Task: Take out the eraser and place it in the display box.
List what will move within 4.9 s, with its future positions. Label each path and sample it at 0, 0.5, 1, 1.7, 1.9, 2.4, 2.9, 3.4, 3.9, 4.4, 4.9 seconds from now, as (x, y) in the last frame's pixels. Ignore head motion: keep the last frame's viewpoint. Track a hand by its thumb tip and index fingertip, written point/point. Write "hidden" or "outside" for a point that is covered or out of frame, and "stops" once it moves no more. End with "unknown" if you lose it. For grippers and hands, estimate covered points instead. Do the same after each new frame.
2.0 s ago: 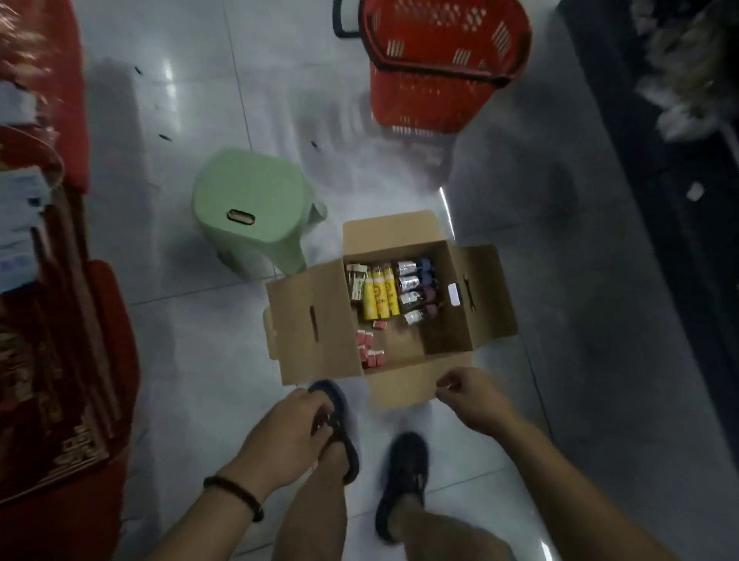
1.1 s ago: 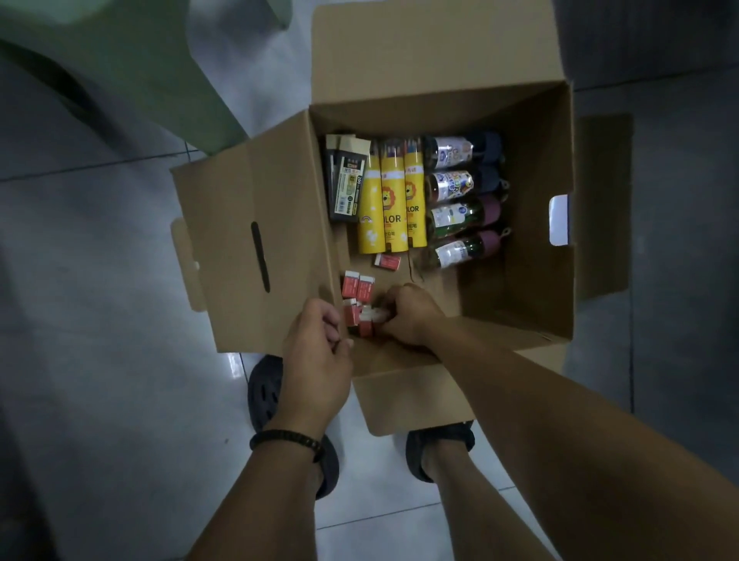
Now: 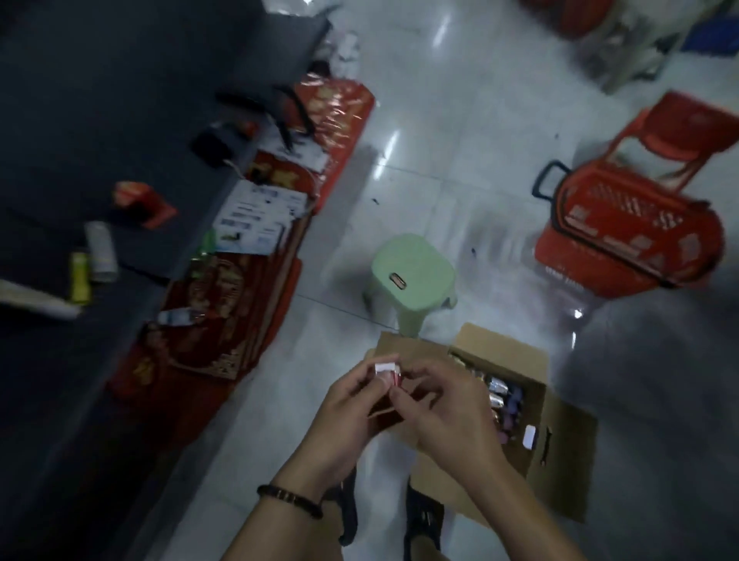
red and white eraser: (387, 374) outside hidden hidden hidden hidden hidden hidden hidden hidden hidden
left hand: (384, 381)/(401, 367) outside unknown
right hand: (392, 382)/(392, 373) outside unknown

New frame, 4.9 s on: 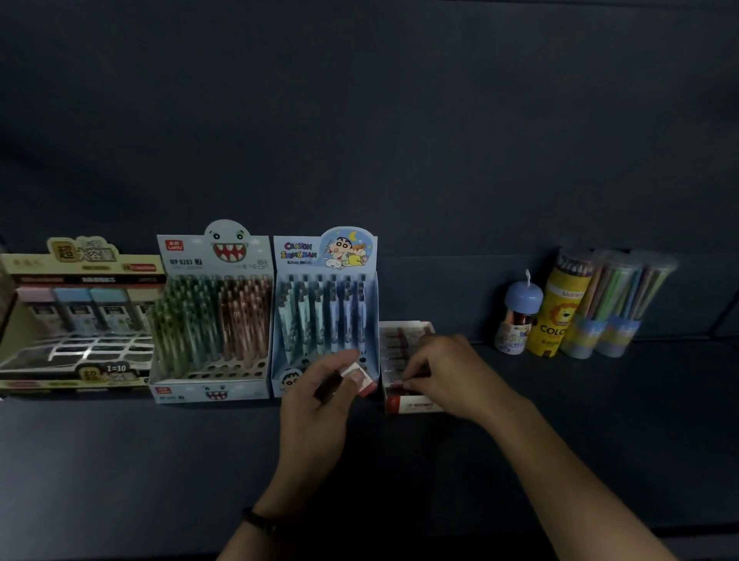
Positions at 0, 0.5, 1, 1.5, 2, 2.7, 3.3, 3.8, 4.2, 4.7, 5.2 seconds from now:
red and white eraser: (359, 378) (375, 368) (413, 356) (429, 382) hidden hidden hidden hidden hidden hidden hidden
left hand: (355, 374)/(360, 354) (361, 378)/(364, 358) (399, 385)/(391, 350) (411, 414)/(387, 388) (409, 415)/(403, 394) outside unknown
right hand: (404, 383)/(402, 380) (405, 392)/(402, 358) (426, 369)/(426, 355) (431, 377)/(434, 378) (456, 360)/(445, 356) unknown

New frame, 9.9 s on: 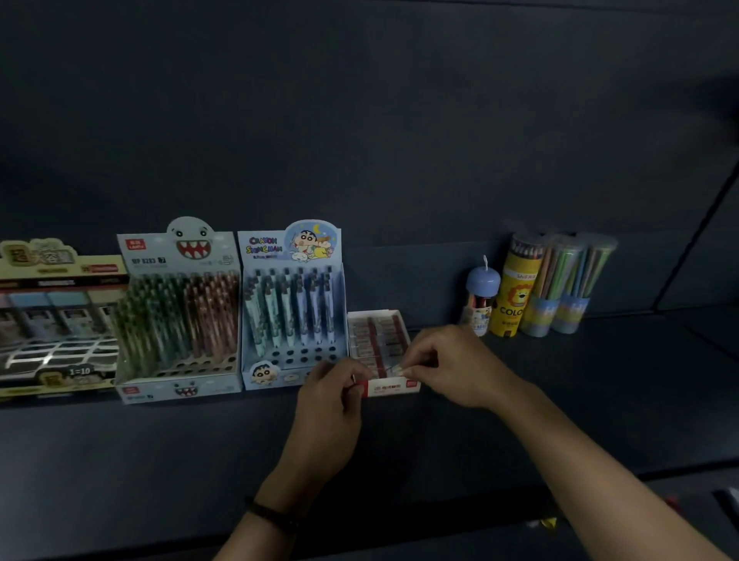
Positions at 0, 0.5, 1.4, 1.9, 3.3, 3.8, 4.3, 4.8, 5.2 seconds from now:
red and white eraser: (346, 360) (333, 359) (384, 310) (364, 319) hidden hidden hidden hidden hidden
left hand: (358, 383)/(372, 379) (337, 363)/(345, 351) (374, 380)/(377, 370) (369, 386)/(370, 385) unknown
right hand: (406, 370)/(401, 370) (414, 355)/(403, 349) (392, 315)/(394, 316) (370, 322)/(368, 322) unknown

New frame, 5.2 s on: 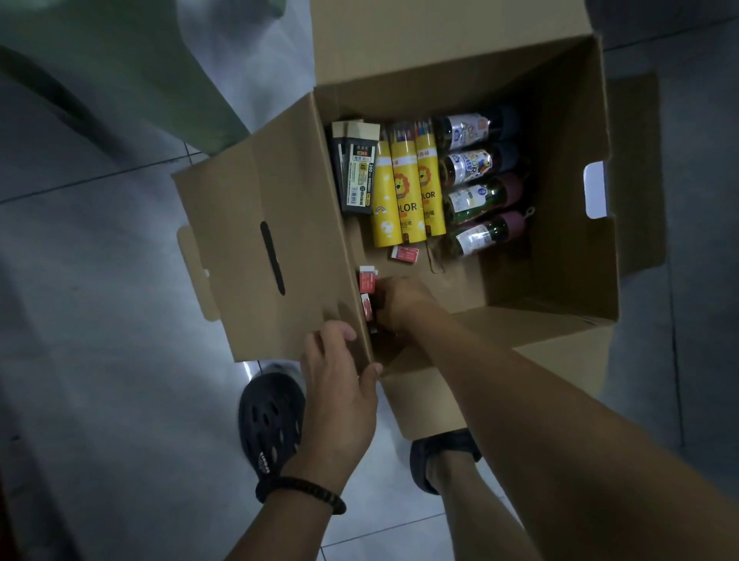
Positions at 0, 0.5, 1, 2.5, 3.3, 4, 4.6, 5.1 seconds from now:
left hand: (377, 364)/(360, 336) (365, 343)/(354, 334) unknown
right hand: (375, 321)/(371, 296) (393, 310)/(395, 304) unknown

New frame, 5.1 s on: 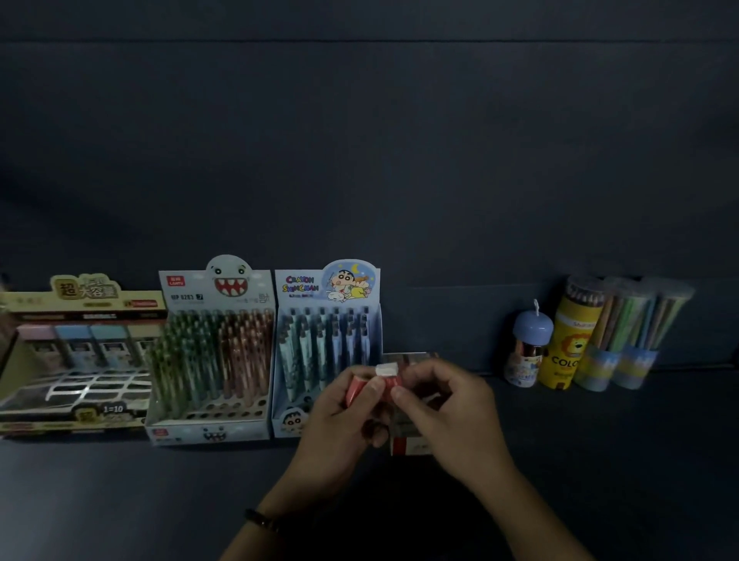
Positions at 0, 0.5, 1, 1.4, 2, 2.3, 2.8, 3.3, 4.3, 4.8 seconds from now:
red and white eraser: (356, 390) (361, 389) (367, 369) (372, 359) (409, 395) (431, 373) (429, 376) hidden hidden hidden
left hand: (378, 377)/(391, 385) (378, 380)/(392, 378) (360, 368)/(375, 360) (366, 372)/(373, 363) (397, 407)/(401, 384) (421, 430)/(415, 395) (421, 443)/(421, 433) (456, 467)/(457, 466) unknown
right hand: (398, 392)/(400, 386) (404, 396)/(402, 387) (410, 369)/(408, 365) (412, 374)/(401, 371) (420, 404)/(422, 391) (441, 381)/(442, 380) (432, 371)/(431, 375) (540, 459)/(528, 451) unknown

